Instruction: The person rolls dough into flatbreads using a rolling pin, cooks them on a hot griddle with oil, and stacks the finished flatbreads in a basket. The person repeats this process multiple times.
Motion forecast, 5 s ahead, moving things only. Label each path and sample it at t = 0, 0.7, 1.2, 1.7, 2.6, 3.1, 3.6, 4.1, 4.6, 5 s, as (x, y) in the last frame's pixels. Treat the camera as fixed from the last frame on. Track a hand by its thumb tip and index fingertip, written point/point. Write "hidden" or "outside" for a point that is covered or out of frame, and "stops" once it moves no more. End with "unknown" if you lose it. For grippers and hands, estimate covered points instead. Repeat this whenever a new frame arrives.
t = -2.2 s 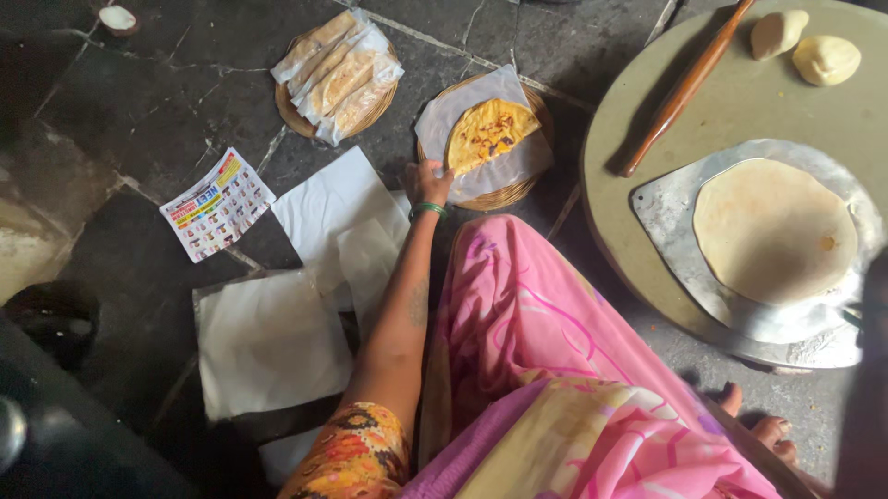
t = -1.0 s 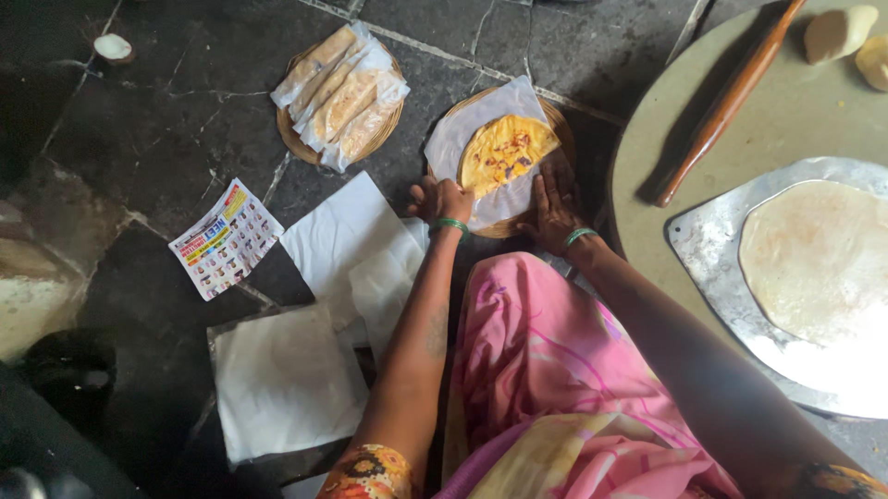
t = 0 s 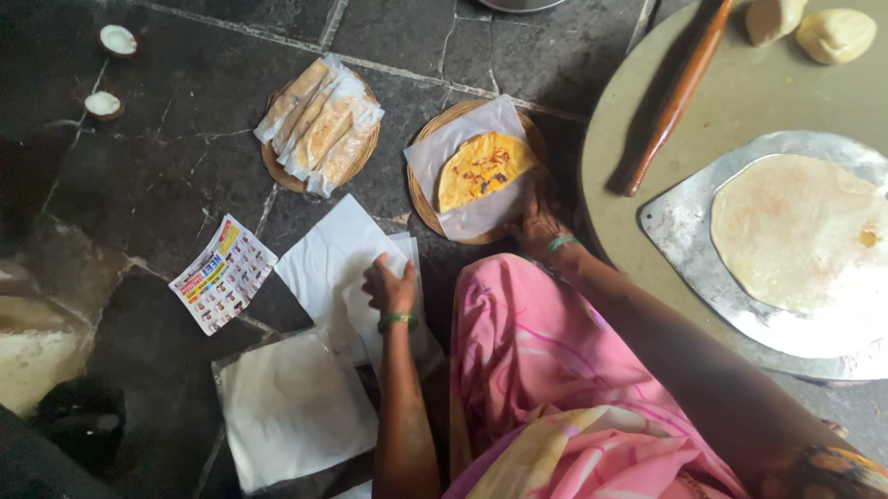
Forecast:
cooked yellow flatbread: (484, 169) (484, 169) (495, 158) (507, 168) (497, 180) (507, 180) (503, 188) (334, 107) (349, 137) (340, 152)
white wrapping paper sheet: (475, 169) (483, 162) (489, 154) (502, 167) (495, 180) (507, 180) (501, 189) (335, 107) (350, 137) (340, 152)
left hand: (413, 265)/(382, 257) (452, 217)/(452, 224) (483, 217)/(472, 188) (455, 171)/(431, 136) (466, 171)/(466, 144) (475, 208)/(484, 187) (498, 212)/(517, 212) (363, 120)/(347, 112) (344, 176)/(311, 163) (363, 231)/(346, 208)
right hand: (503, 226)/(532, 177) (554, 170)/(560, 150) (544, 175)/(534, 165) (527, 121)/(525, 93) (510, 170)/(505, 138) (539, 198)/(530, 180) (524, 182)/(531, 176) (613, 214)/(607, 195) (659, 242)/(648, 217) (742, 265)/(730, 238)

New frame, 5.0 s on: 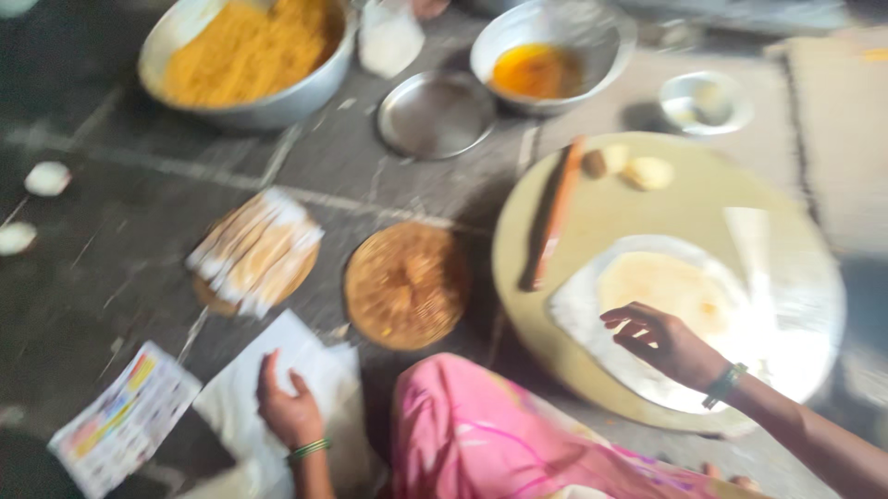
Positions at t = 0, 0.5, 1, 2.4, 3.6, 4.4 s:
large pale rolled flatbread: (669, 299) (669, 299) (669, 299) (669, 299) (669, 299) (704, 338)
teardrop-shaped metal sheet: (655, 319) (655, 319) (655, 319) (655, 319) (655, 319) (669, 339)
left hand: (291, 372)/(274, 350) (475, 272)/(480, 246) (713, 292)/(730, 269) (684, 315)/(693, 294) (638, 315)/(638, 292) (583, 338)/(561, 305)
right hand: (623, 344)/(608, 324) outside/(867, 396) outside/(886, 393) outside outside (666, 394)/(675, 337)

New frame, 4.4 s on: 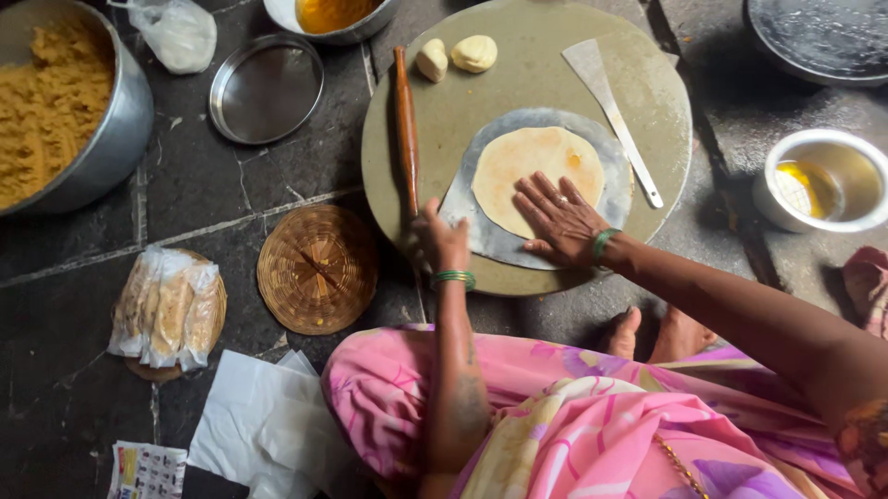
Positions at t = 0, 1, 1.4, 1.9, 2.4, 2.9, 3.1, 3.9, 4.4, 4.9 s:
large pale rolled flatbread: (538, 182) hidden hidden hidden (826, 23) (817, 20) (818, 22) (828, 25) (818, 27) (820, 26)
teardrop-shaped metal sheet: (534, 190) (736, 77) (850, 13) (840, 7) outside outside outside outside outside outside
right hand: (525, 244)/(520, 191) (839, 209)/(814, 182) (832, 197)/(817, 175) (838, 157)/(836, 128) outside (868, 18)/(881, 3) (870, 25)/(874, 9) (763, 75)/(784, 36) (783, 61)/(815, 24) (864, 127)/outside

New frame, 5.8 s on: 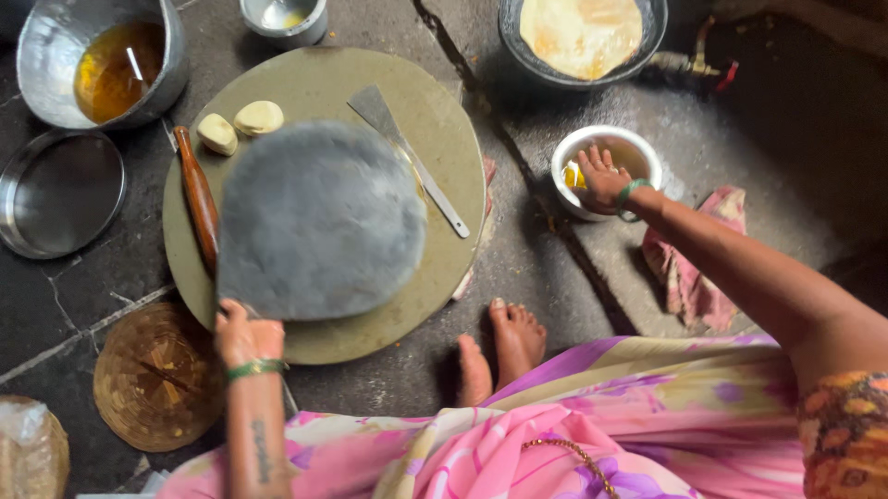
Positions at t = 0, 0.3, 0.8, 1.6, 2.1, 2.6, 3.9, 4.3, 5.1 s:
teardrop-shaped metal sheet: (319, 222) (325, 244) (301, 247) (277, 257) (259, 250) (273, 255) (304, 259) stops
wooden rolling pin: (203, 216) (203, 216) (203, 216) (203, 216) (203, 216) (203, 216) (219, 212) (212, 227) (342, 238)
pale round piece of dough: (258, 118) (258, 118) (258, 118) (258, 118) (300, 111) (288, 143) (353, 212) (348, 211) (352, 250)
left hand: (226, 293)/(227, 297) (256, 292)/(262, 281) (288, 291)/(257, 278) (278, 284)/(254, 260) (295, 276)/(258, 259) (299, 275)/(269, 258) (242, 232)/(220, 232) (249, 237)/(239, 246) (328, 233)/(295, 200)
right hand: (572, 196)/(579, 154) (595, 193)/(594, 167) (531, 145)/(526, 140) (362, 283)/(356, 234) (324, 129)/(305, 81) (310, 153)/(307, 116) (348, 261)/(335, 214) (348, 262)/(333, 212) (374, 207)/(368, 166)

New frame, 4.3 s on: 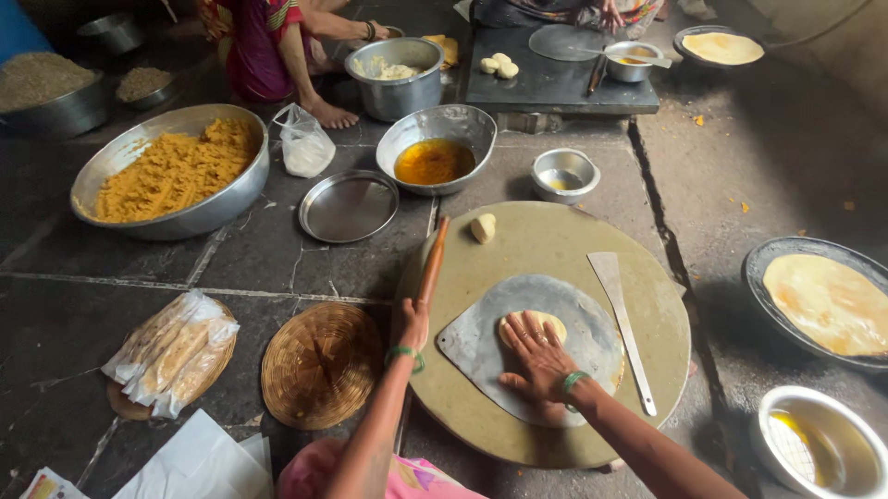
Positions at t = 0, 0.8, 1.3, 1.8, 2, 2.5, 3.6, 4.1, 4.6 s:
teardrop-shaped metal sheet: (533, 348) (533, 348) (533, 348) (533, 348) (533, 348) (533, 348) (533, 348) (533, 348) (530, 371)
wooden rolling pin: (427, 283) (529, 350) (530, 373) (526, 345) (522, 386) (523, 321) (521, 317) (517, 409) (516, 436)
pale round piece of dough: (533, 330) (522, 363) stops
left hand: (433, 303)/(418, 305) (506, 338)/(494, 297) (499, 393)/(490, 345) (493, 327)/(476, 282) (477, 410)/(483, 366) (492, 293)/(474, 261) (483, 279)/(476, 271) (455, 435)/(452, 395) (464, 439)/(461, 408)
right hand: (502, 371)/(509, 322) (553, 339)/(562, 303) (552, 401)/(559, 350) (539, 345)/(556, 304) (544, 427)/(541, 377) (551, 304)/(558, 278) (560, 309)/(567, 291) (569, 455)/(565, 405) (545, 307)/(563, 296)

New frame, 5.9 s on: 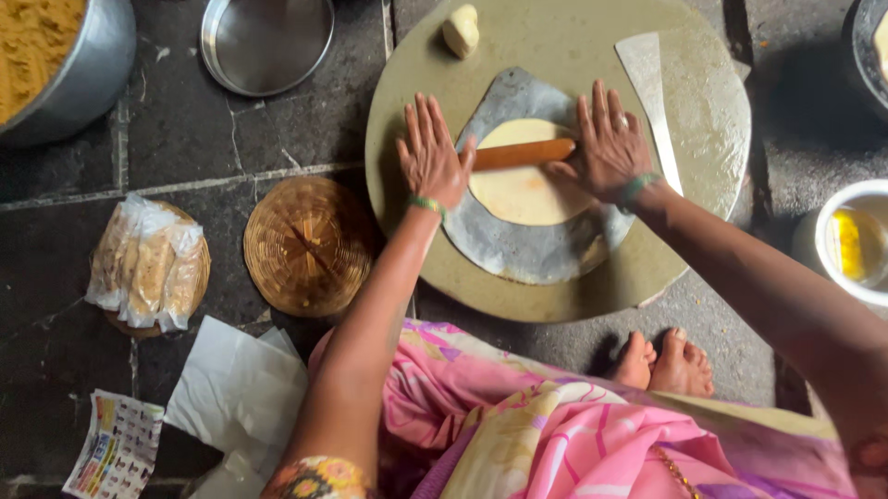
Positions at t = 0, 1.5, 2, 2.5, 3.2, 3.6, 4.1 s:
teardrop-shaped metal sheet: (533, 183) (533, 183) (533, 183) (533, 183) (548, 164) (552, 174) (546, 172)
wooden rolling pin: (524, 154) (558, 237) (535, 133) (514, 213) (511, 269) (519, 223) (511, 155)
left hand: (473, 140)/(427, 99) (503, 279)/(488, 223) (495, 93)/(460, 43) (452, 235)/(435, 189) (454, 262)/(455, 245) (487, 236)/(470, 201) (459, 122)/(428, 74)
right hand: (551, 163)/(587, 89) (622, 271)/(621, 223) (578, 116)/(601, 70) (556, 272)/(568, 212) (542, 63)/(556, 68) (625, 214)/(620, 187) (538, 156)/(560, 100)

